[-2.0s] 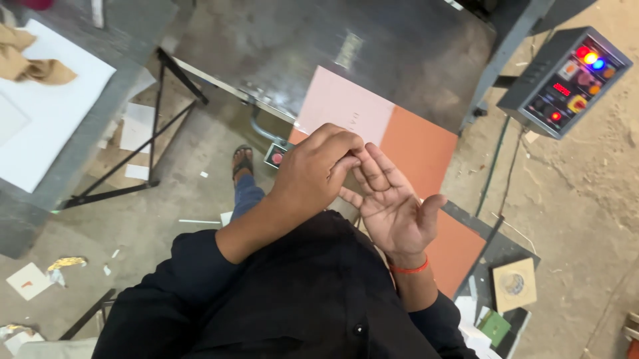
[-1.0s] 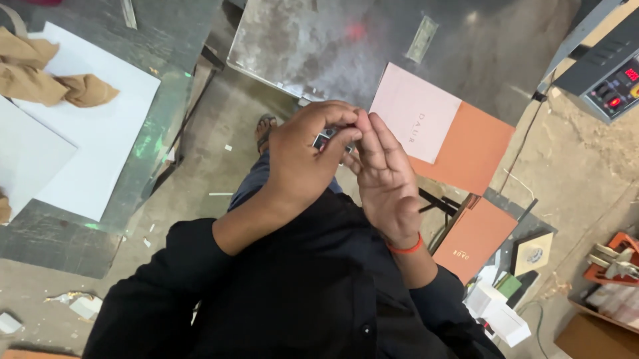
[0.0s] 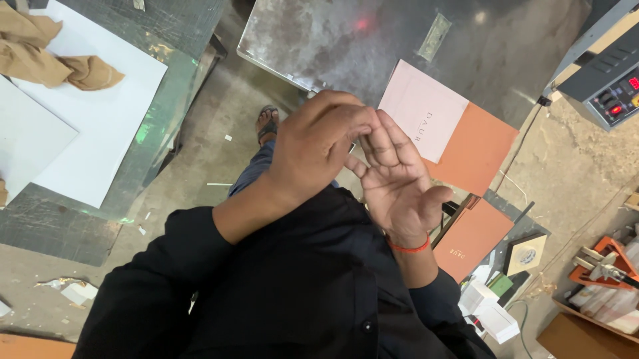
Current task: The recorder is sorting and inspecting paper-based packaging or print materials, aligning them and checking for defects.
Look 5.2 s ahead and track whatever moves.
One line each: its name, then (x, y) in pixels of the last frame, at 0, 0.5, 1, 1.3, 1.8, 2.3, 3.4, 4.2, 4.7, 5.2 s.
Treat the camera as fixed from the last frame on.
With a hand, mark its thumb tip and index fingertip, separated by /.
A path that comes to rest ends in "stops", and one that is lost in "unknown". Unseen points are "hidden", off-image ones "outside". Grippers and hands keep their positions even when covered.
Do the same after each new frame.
green utility knife: (139, 4) (139, 4) (139, 4) (139, 4) (139, 4) (139, 4) (139, 4) (139, 4) (139, 4) outside
left hand: (361, 125)/(368, 114) (369, 137)/(362, 130) (366, 135)/(368, 130) (359, 124)/(357, 122) (274, 110)/(271, 116) (249, 122)/(258, 119) (263, 140)/(274, 132) (269, 156)/(279, 152) (166, 81)/(166, 83) outside
right hand: (456, 193)/(381, 115) (467, 206)/(387, 131) (456, 210)/(386, 130) (422, 215)/(383, 122) (458, 179)/(375, 125) (330, 164)/(332, 146) (296, 146)/(290, 136) (294, 143)/(294, 142) (303, 152)/(310, 155) (310, 162)/(315, 165)

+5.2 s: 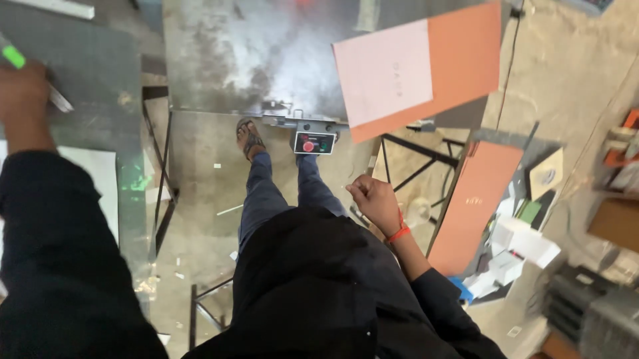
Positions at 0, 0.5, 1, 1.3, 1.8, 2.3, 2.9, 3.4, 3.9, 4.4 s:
pink and orange printed sheet with white back: (419, 70) (419, 70) (419, 70) (401, 59) (481, 84) (464, 112) (461, 114) (435, 115) (412, 124) (400, 133)
green utility knife: (14, 57) (443, 215) (490, 223) (509, 225) (536, 229) (560, 231) (544, 203) (498, 134) (488, 127) (475, 116)
left hand: (45, 63)/(32, 68) (345, 170)/(345, 168) (423, 162)/(424, 123) (369, 120)/(378, 90) (414, 114)/(424, 104) (426, 110)/(427, 102) (428, 78)/(430, 62) (406, 149)/(417, 114) (381, 146)/(394, 114) (374, 151)/(389, 114)
right hand: (350, 186)/(355, 189) (380, 199)/(390, 168) (447, 214)/(446, 208) (466, 215)/(463, 214) (465, 210)/(465, 204) (488, 209)/(482, 204) (483, 200)/(477, 190) (440, 141)/(440, 133) (427, 143)/(423, 142) (410, 134)/(411, 142)

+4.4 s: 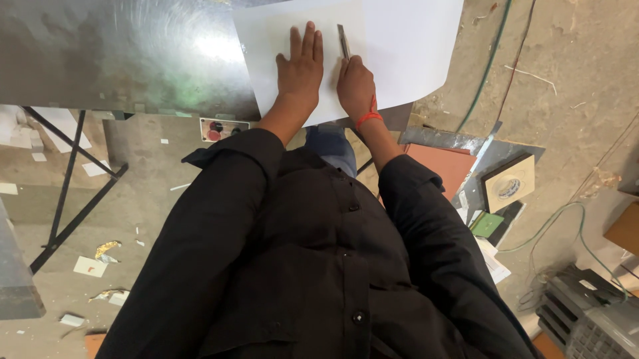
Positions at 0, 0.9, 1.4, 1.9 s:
pink and orange printed sheet with white back: (349, 55) (354, 65) (353, 65) (361, 67)
left hand: (303, 83)/(315, 31) (304, 89)/(318, 40) (306, 90)/(319, 42) (305, 95)/(320, 45)
right hand: (343, 59)/(348, 69) (340, 71)/(345, 77) (337, 73)/(342, 79) (338, 77)/(342, 82)

